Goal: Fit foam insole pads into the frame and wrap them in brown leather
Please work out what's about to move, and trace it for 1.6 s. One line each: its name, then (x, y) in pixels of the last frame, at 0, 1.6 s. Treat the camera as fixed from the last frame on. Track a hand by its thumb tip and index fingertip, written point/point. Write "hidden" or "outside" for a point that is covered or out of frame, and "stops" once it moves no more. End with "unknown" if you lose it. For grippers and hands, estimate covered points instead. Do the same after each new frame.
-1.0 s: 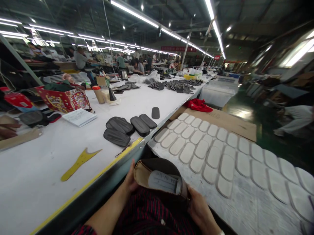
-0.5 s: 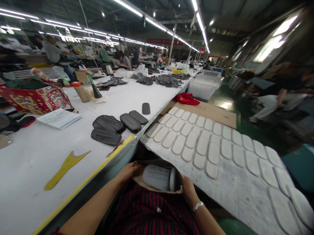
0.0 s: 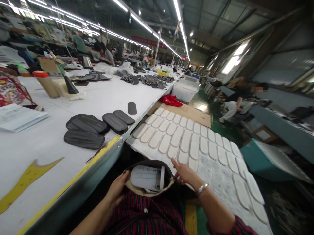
translucent oval plastic frame with metal hinge: (147, 178) (154, 179)
brown leather cover: (149, 178) (154, 189)
left hand: (132, 172)/(133, 170) (134, 170)/(130, 177)
right hand: (171, 162)/(172, 171) (176, 186)/(175, 193)

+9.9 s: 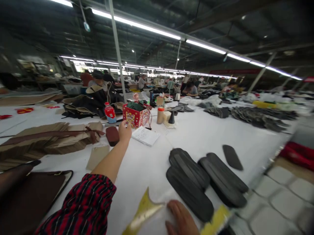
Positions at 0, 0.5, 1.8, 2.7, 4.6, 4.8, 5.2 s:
left hand: (129, 121)/(126, 118) outside outside unknown

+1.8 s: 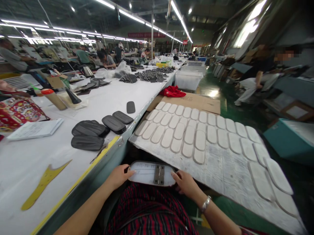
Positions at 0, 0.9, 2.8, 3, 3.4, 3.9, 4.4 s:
right hand: (173, 172)/(175, 180) (170, 167)/(173, 175) (175, 175)/(174, 183) (174, 178)/(176, 187) (174, 178)/(176, 187) (176, 177)/(177, 186) (177, 178)/(177, 184)

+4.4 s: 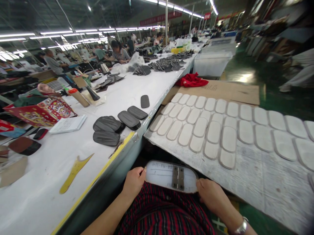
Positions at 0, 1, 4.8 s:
right hand: (201, 185)/(200, 193) (198, 186)/(201, 196) (243, 140)/(239, 142)

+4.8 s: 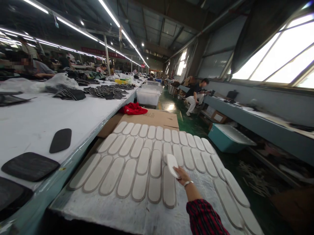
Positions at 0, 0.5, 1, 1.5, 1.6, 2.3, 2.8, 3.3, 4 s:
white oval foam pad: (172, 165) outside outside outside outside outside outside outside outside
right hand: (173, 168)/(172, 168) outside outside outside outside outside outside outside outside/(136, 234)

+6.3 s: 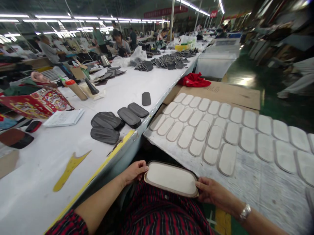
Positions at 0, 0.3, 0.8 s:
left hand: (149, 168)/(144, 169) (147, 167)/(143, 167) (183, 176)/(189, 166)
right hand: (194, 182)/(199, 187) (193, 182)/(200, 186) (194, 183)/(189, 170)

